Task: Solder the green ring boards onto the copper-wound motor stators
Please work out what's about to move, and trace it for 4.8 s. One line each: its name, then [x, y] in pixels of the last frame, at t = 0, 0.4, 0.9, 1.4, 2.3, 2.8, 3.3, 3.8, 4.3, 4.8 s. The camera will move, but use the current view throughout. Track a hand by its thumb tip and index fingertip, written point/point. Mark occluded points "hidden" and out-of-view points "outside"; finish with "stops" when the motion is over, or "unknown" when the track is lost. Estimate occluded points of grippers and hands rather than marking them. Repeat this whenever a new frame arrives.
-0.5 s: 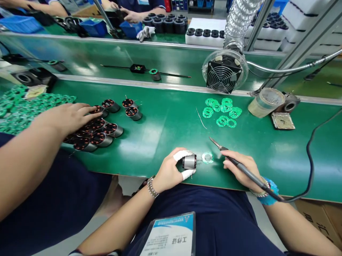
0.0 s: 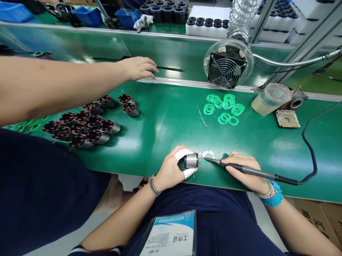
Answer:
soldering iron: [240, 169] [240, 168] [244, 164] [228, 169] [210, 169] [209, 165] [210, 166] [216, 169] [229, 174] [219, 165]
green ring board: [208, 156] [208, 156] [208, 156] [211, 158] [197, 160] stops
left hand: [195, 168]/[194, 153] [194, 168]/[193, 154] [194, 168]/[194, 154] [197, 170]/[193, 153] [196, 168]/[194, 156] [189, 163]/[190, 163] [190, 162]/[189, 161] stops
right hand: [227, 166]/[222, 164] [227, 167]/[221, 164] [231, 163]/[226, 158] [222, 165]/[214, 161] [194, 170]/[193, 157] [196, 171]/[193, 156] [195, 171]/[193, 156] [204, 169]/[199, 162] [215, 171]/[208, 168] [207, 166]/[199, 159]

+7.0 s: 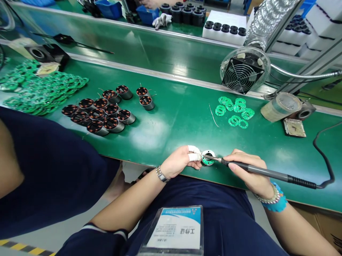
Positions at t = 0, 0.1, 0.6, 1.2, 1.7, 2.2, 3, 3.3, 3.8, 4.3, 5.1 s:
soldering iron: [246, 167] [246, 167] [225, 162] [228, 170] [225, 165] [248, 178] [289, 146] [290, 132] [258, 130] [257, 130] [234, 167]
copper-wound motor stator: [208, 159] [208, 159] [209, 160] [212, 161] [209, 161] [210, 160] [213, 159] [215, 148] [206, 70] [193, 64] [193, 64]
green ring board: [208, 157] [208, 157] [209, 158] [213, 160] [210, 159] [210, 158] [215, 158] [218, 146] [208, 66] [193, 59] [193, 59]
copper-wound motor stator: [146, 102] [146, 102] [146, 102] [146, 102] [146, 102] [146, 102] [146, 102] [146, 102] [146, 102] [144, 99] [198, 157]
green ring board: [243, 124] [243, 124] [243, 124] [243, 124] [243, 124] [243, 124] [243, 124] [243, 124] [243, 124] [248, 124] [222, 160]
left hand: [204, 158]/[202, 159] [204, 158]/[202, 159] [201, 157]/[201, 157] [209, 162]/[206, 161] [206, 160]/[203, 161] [205, 159]/[202, 161] [206, 161]/[203, 156] [212, 157]/[213, 136] [205, 76]/[197, 62] [160, 105]/[147, 93] [194, 169]/[196, 142]
right hand: [228, 165]/[223, 162] [230, 166]/[223, 162] [214, 163]/[207, 156] [213, 165]/[212, 155] [213, 159]/[209, 153] [231, 173]/[224, 169] [275, 137]/[272, 130] [282, 119]/[282, 113] [244, 130]/[249, 118] [252, 131]/[250, 122] [222, 168]/[221, 158]

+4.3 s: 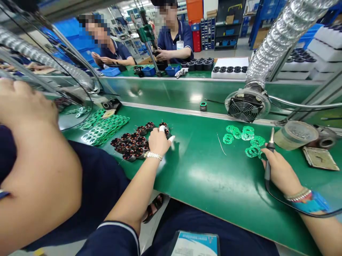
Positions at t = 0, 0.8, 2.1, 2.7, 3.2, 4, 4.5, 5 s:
soldering iron: [269, 161] [241, 204] [270, 213] [268, 212] [270, 215] [319, 183] [252, 198] [252, 196]
copper-wound motor stator: [164, 132] [206, 187] [212, 186] [213, 186] [213, 186] [213, 186] [213, 190] [213, 190]
green ring board: [259, 153] [230, 194] [232, 192] [232, 192] [232, 192] [232, 192] [235, 189] [235, 186]
left hand: [175, 137]/[166, 128] [201, 201]/[204, 172] [211, 194]/[216, 180] [212, 193]/[217, 180] [211, 193]/[217, 181] [210, 194]/[217, 182] [215, 201]/[216, 182] [214, 196]/[215, 179]
right hand: [263, 161]/[260, 151] [229, 204]/[227, 192] [253, 205]/[247, 200] [252, 205]/[247, 200] [253, 207]/[247, 201] [298, 166]/[296, 158] [241, 192]/[237, 185] [239, 189]/[237, 181]

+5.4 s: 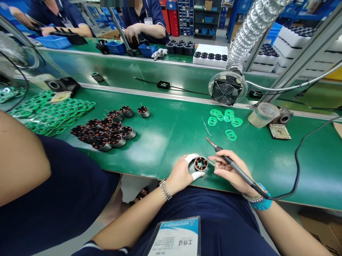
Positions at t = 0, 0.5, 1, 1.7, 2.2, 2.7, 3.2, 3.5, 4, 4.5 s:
soldering iron: [231, 163] [216, 166] [215, 161] [217, 163] [210, 158] [231, 167] [233, 169] [235, 169] [217, 163] [218, 167]
green ring board: [212, 163] [203, 165] stops
left hand: [203, 173]/[199, 156] [201, 172]/[199, 158] [192, 164]/[194, 163] [198, 163]/[196, 160] [202, 164]/[198, 163] [200, 162]/[197, 162] [199, 162]/[197, 161] [199, 161]/[196, 161] [194, 166]/[196, 162] [202, 168]/[198, 167]
right hand: [214, 171]/[216, 155] [202, 173]/[203, 158] [204, 169]/[201, 156] [206, 168]/[202, 156] [202, 159]/[197, 153] [219, 165]/[214, 158] [221, 168]/[214, 165] [222, 168]/[216, 162] [206, 167]/[203, 156] [207, 166]/[203, 159]

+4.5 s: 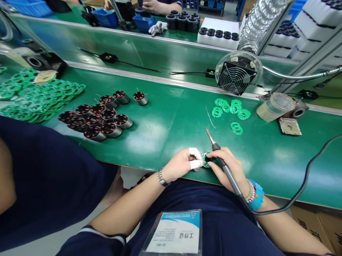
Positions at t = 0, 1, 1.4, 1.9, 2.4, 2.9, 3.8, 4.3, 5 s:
soldering iron: [223, 164] [251, 183] [248, 183] [225, 163] [226, 168] [222, 168] [250, 189] [258, 188] [278, 133]
copper-wound motor stator: [206, 160] [207, 160] [207, 160] [208, 160] [211, 161] [210, 164] [210, 162] [209, 162] [212, 127]
green ring board: [207, 159] [207, 159] [207, 159] [208, 159] [212, 160] [210, 163] [210, 161] [210, 161] [214, 125]
left hand: [206, 165]/[201, 163] [204, 164]/[201, 164] [203, 165]/[200, 165] [202, 164]/[201, 163] [207, 167]/[208, 165] [207, 163]/[208, 163] [205, 165]/[203, 164] [204, 164]/[202, 164] [210, 138]/[213, 120]
right hand: [211, 163]/[208, 156] [232, 177]/[225, 171] [230, 177]/[222, 174] [214, 166]/[207, 158] [213, 167]/[212, 156] [213, 160]/[207, 157] [232, 182]/[223, 176] [241, 183]/[234, 176] [267, 123]/[266, 119]

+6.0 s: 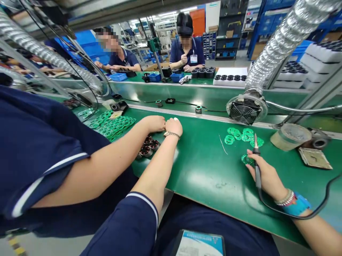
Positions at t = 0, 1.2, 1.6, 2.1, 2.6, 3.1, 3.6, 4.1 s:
soldering iron: [258, 167] [226, 200] [231, 197] [265, 204] [263, 205] [264, 205] [268, 202] [252, 193]
copper-wound motor stator: hidden [204, 184] [210, 193] [213, 188] stops
green ring board: [247, 159] [215, 192] [221, 190] [229, 188] [229, 188] [229, 188] [229, 188] [234, 183]
right hand: [247, 166]/[246, 157] [218, 198]/[215, 190] [224, 194]/[222, 186] [251, 199]/[247, 194] [249, 201]/[244, 198] [249, 200]/[244, 198] [252, 196]/[248, 187] [237, 187]/[237, 179]

